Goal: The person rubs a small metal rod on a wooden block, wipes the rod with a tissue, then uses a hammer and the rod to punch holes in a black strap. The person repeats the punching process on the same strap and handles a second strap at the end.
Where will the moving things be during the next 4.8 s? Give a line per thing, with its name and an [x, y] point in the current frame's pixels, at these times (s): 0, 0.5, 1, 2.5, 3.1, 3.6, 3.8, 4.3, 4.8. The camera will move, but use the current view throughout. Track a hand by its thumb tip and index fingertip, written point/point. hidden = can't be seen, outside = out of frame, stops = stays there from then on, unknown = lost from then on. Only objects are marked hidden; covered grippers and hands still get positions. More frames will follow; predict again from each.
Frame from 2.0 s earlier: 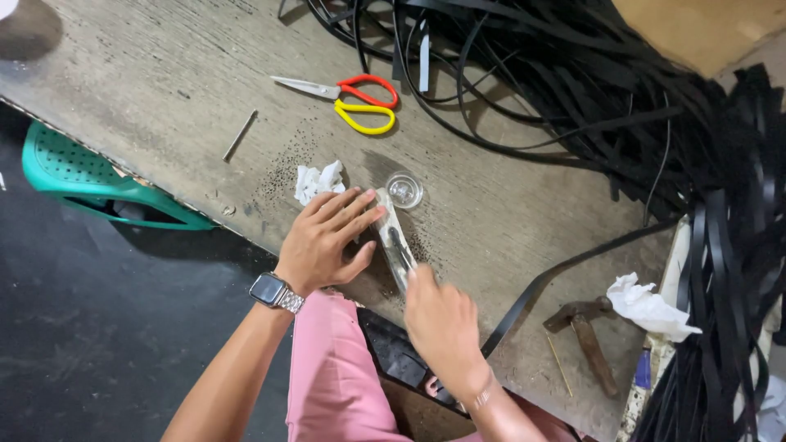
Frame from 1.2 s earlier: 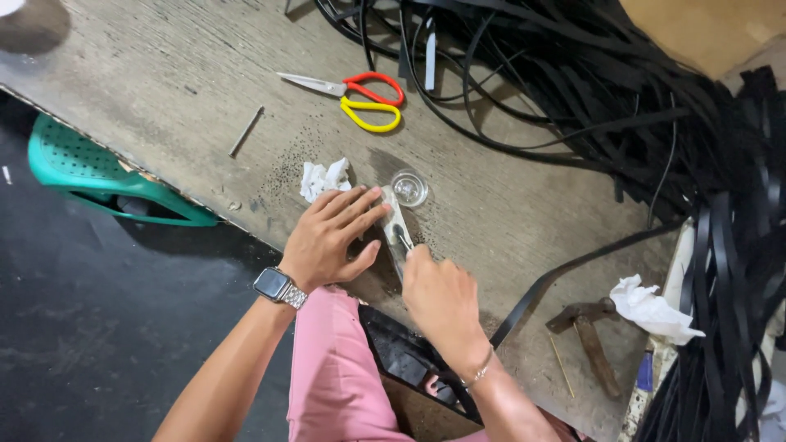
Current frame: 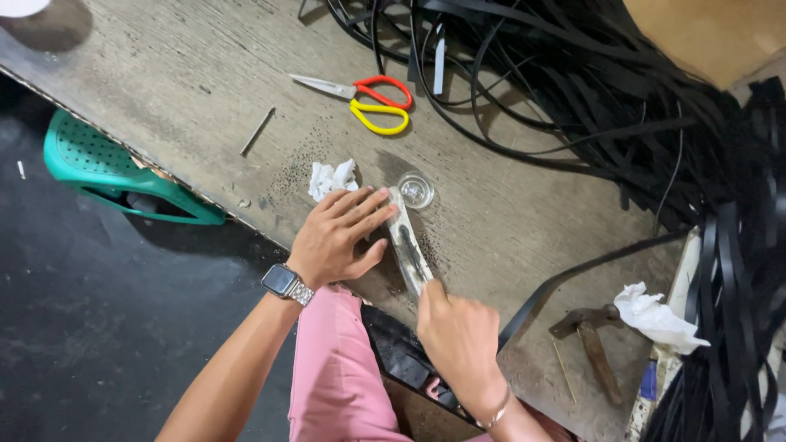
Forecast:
small metal punch rod: [421, 274] [413, 248] [414, 252] [421, 268] [412, 249] [420, 264] [411, 245] [421, 265] [412, 231]
right hand: [429, 296]/[434, 307] [417, 265]/[424, 275] [423, 267]/[428, 288] [437, 297]/[434, 277] [424, 279]/[425, 265] [431, 288]/[435, 286] [427, 274]/[428, 256] [437, 294]/[437, 272] [426, 248]/[425, 234]

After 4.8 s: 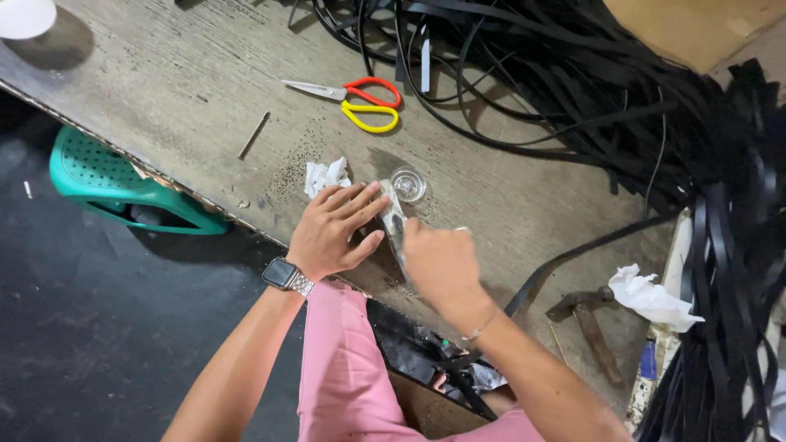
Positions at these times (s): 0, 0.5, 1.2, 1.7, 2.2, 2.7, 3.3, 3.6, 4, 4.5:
small metal punch rod: [404, 222] [417, 254] [415, 249] [406, 238] [419, 264] [403, 234] [413, 252] [416, 263] [417, 261] [399, 224]
right hand: [419, 238]/[417, 224] [422, 268]/[429, 268] [423, 261]/[421, 270] [412, 251]/[416, 250] [432, 278]/[435, 295] [408, 249]/[415, 247] [418, 274]/[423, 271] [428, 277]/[430, 295] [421, 279]/[427, 267] [409, 243]/[406, 231]

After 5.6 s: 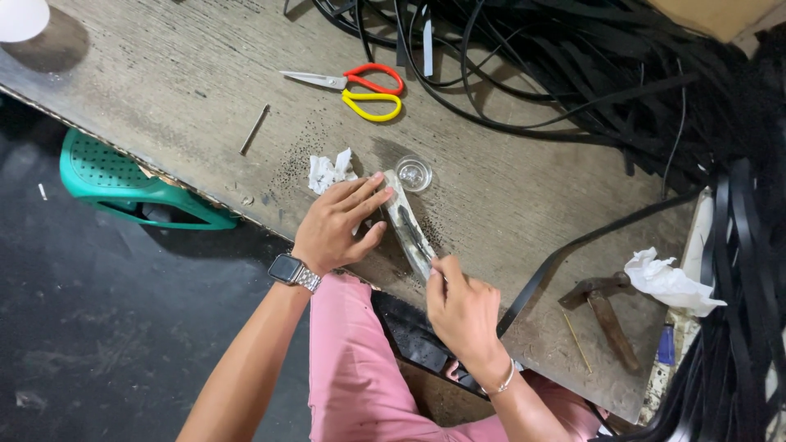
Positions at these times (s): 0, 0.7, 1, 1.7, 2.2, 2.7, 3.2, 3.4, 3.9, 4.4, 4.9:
small metal punch rod: [429, 255] [424, 253] [414, 231] [415, 232] [423, 253] [409, 223] [423, 252] [409, 221] [424, 256] [409, 225] [429, 256]
right hand: [435, 272]/[433, 272] [429, 275]/[429, 275] [420, 258]/[420, 255] [422, 253]/[420, 247] [437, 270]/[432, 274] [417, 240]/[415, 241] [428, 273]/[428, 271] [420, 242]/[417, 243] [432, 269]/[434, 275] [414, 243]/[418, 242] [439, 282]/[442, 269]

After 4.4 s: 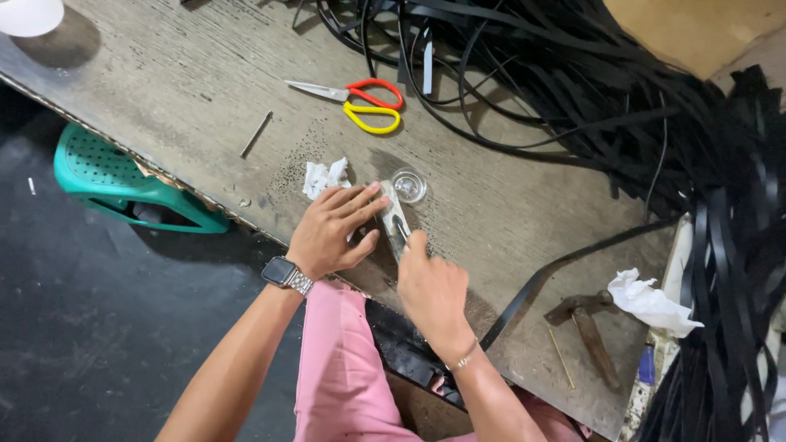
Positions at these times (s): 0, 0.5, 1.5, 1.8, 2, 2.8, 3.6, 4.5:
small metal punch rod: [404, 235] [422, 266] [489, 376] [513, 417] [537, 426] hidden hidden [453, 342]
small crumpled white tissue: [325, 177] [325, 177] [520, 380] [491, 354] [452, 313] outside outside [313, 204]
left hand: [380, 230]/[389, 199] [379, 233]/[393, 198] [510, 384]/[520, 368] [482, 355]/[488, 339] [444, 314]/[445, 294] outside/[540, 437] outside [310, 205]/[310, 198]
right hand: [409, 252]/[412, 251] [431, 291]/[434, 279] [514, 406]/[509, 403] [522, 440]/[520, 434] outside/[540, 436] outside outside [443, 353]/[448, 334]

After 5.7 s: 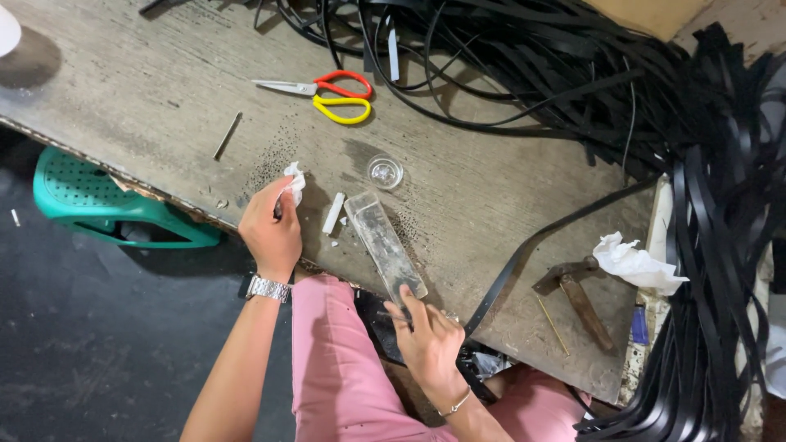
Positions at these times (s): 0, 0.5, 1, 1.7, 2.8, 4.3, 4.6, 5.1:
small metal punch rod: [404, 309] [407, 292] [404, 291] [407, 295] [408, 274] [414, 240] [421, 265] [412, 257]
small crumpled white tissue: [295, 183] [333, 185] [354, 201] [352, 203] [355, 202] stops
left hand: [285, 190]/[291, 180] [321, 189]/[329, 182] [346, 205]/[353, 197] [350, 205]/[354, 202] stops
right hand: [386, 304]/[403, 293] [417, 307]/[414, 305] [413, 304]/[410, 310] [415, 312]/[415, 314] [413, 284]/[414, 290] [419, 248]/[419, 248] [431, 263]/[422, 263] [418, 261]/[416, 258]

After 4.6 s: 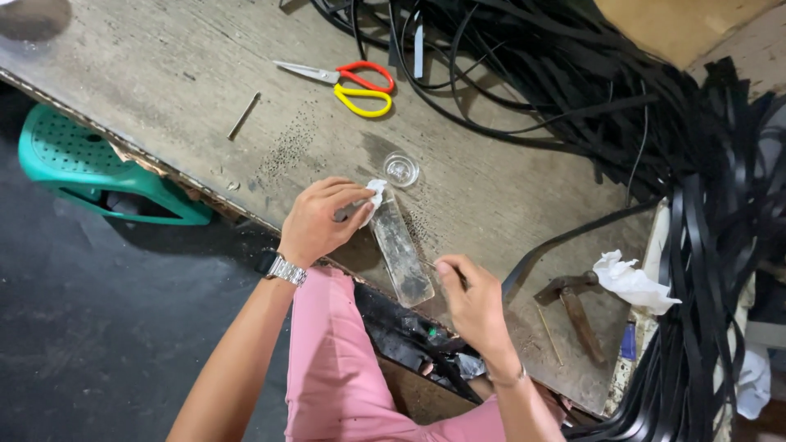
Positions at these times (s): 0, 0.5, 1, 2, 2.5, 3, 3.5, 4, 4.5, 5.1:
small metal punch rod: [431, 266] [422, 257] [426, 265] [427, 270] [424, 276] [410, 280] [422, 263] [420, 273] [445, 294] [495, 336]
left hand: [371, 203]/[372, 197] [371, 201]/[372, 195] [373, 202]/[372, 195] [372, 203]/[372, 195] [371, 203]/[372, 194] [370, 202]/[372, 194] [370, 203]/[371, 194] [370, 203]/[371, 194] [368, 200]/[368, 194] [348, 201]/[344, 182]
right hand: [442, 266]/[432, 264] [428, 262]/[426, 258] [434, 276]/[434, 274] [435, 270]/[444, 282] [425, 277]/[435, 282] [420, 285]/[428, 291] [428, 266]/[446, 284] [425, 273]/[434, 279] [452, 251]/[458, 255] [511, 335]/[491, 355]

